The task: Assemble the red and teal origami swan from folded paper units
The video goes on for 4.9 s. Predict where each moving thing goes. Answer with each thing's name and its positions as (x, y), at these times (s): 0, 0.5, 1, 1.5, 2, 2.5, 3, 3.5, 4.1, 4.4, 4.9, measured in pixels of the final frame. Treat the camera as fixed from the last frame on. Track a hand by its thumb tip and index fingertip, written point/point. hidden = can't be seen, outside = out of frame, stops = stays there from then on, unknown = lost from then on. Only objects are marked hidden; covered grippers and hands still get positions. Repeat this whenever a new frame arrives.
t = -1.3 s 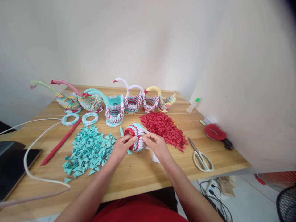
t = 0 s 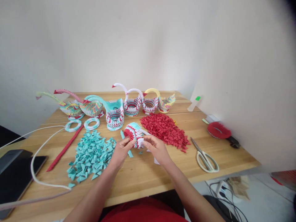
left hand: (136, 140)/(135, 145) (136, 140)/(138, 137) (137, 142)/(138, 141) (134, 138)/(136, 135) (133, 137)/(135, 134) (132, 138)/(134, 137) stops
right hand: (143, 142)/(142, 139) (140, 142)/(139, 141) (141, 142)/(140, 142) (155, 133)/(152, 132) (168, 144)/(166, 141) (161, 145)/(160, 146) (165, 146)/(161, 145) (166, 147)/(161, 146) (157, 146)/(156, 143) (147, 145)/(148, 146) (169, 138)/(165, 138)

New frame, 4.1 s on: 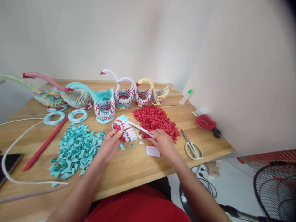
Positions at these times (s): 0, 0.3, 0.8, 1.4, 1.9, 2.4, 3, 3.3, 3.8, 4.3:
right hand: (150, 138)/(149, 135) (140, 137)/(141, 139) (162, 130)/(157, 130) (157, 139)/(151, 133) (157, 140)/(150, 137) (158, 136)/(154, 135) (158, 136)/(152, 133) (158, 137)/(155, 135) (157, 137)/(155, 135) (159, 135)/(153, 131)

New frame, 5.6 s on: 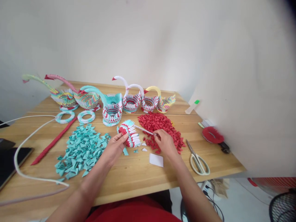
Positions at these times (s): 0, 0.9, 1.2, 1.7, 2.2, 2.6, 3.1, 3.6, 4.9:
left hand: (129, 134)/(130, 134) (132, 138)/(134, 137) (132, 138)/(134, 137) (131, 138)/(132, 139) (131, 137)/(131, 141) (131, 137)/(131, 141) (131, 138)/(132, 142) (131, 139)/(134, 139) (131, 139)/(134, 139)
right hand: (155, 135)/(153, 135) (146, 138)/(146, 127) (145, 139)/(145, 128) (147, 138)/(146, 126) (146, 137)/(144, 135) (143, 138)/(144, 138) stops

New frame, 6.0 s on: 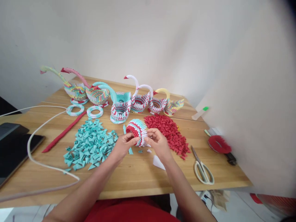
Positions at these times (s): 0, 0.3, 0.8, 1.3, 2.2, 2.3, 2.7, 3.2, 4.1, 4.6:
left hand: (140, 137)/(136, 141) (137, 133)/(139, 132) (138, 135)/(139, 133) (140, 137)/(140, 136) (140, 136)/(141, 134) (140, 136)/(141, 134) (142, 139)/(143, 135) (142, 141)/(143, 138) (129, 129)/(133, 127) (133, 132)/(138, 132)
right hand: (144, 138)/(146, 132) (160, 125)/(155, 122) (144, 135)/(141, 132) (144, 135)/(143, 137) (147, 135)/(145, 138) (147, 135)/(145, 137) (145, 137)/(144, 137) (146, 137)/(146, 139) (145, 150)/(142, 135) (145, 144)/(145, 140)

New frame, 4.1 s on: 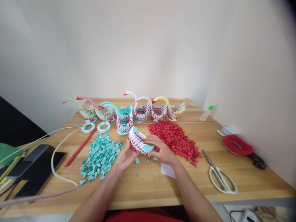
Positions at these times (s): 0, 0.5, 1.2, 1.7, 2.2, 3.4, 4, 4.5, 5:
left hand: (131, 139)/(135, 137) (134, 141)/(140, 140) (136, 140)/(137, 135) (132, 137)/(133, 136) (141, 146)/(142, 139) (141, 144)/(139, 139) (143, 148)/(142, 138) (141, 144)/(138, 137) (142, 146)/(140, 137)
right hand: (147, 157)/(144, 143) (147, 151)/(147, 147) (159, 138)/(149, 136) (145, 150)/(144, 142) (145, 151)/(146, 149) (151, 150)/(150, 133) (145, 148)/(145, 132) (150, 145)/(149, 130) (144, 149)/(142, 133)

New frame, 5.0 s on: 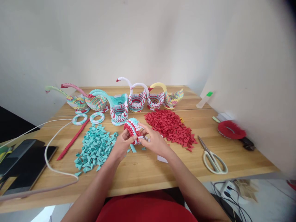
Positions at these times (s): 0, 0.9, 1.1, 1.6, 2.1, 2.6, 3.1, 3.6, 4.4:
red, teal and white unfinished origami swan: (134, 131) (134, 132) (133, 132) (134, 132) (135, 132) (135, 132) (138, 135) stops
left hand: (139, 136)/(137, 127) (134, 133)/(133, 126) (135, 133)/(134, 126) (138, 136)/(136, 126) (139, 137)/(137, 127) (139, 138)/(138, 128) (142, 141)/(141, 130) (141, 141)/(142, 129) (142, 142)/(142, 132)
right hand: (140, 139)/(138, 123) (157, 134)/(152, 126) (165, 133)/(160, 128) (169, 139)/(164, 135) (165, 139)/(159, 137) (167, 140)/(164, 141) (152, 139)/(150, 136) (153, 138)/(155, 137) (152, 140)/(152, 141)

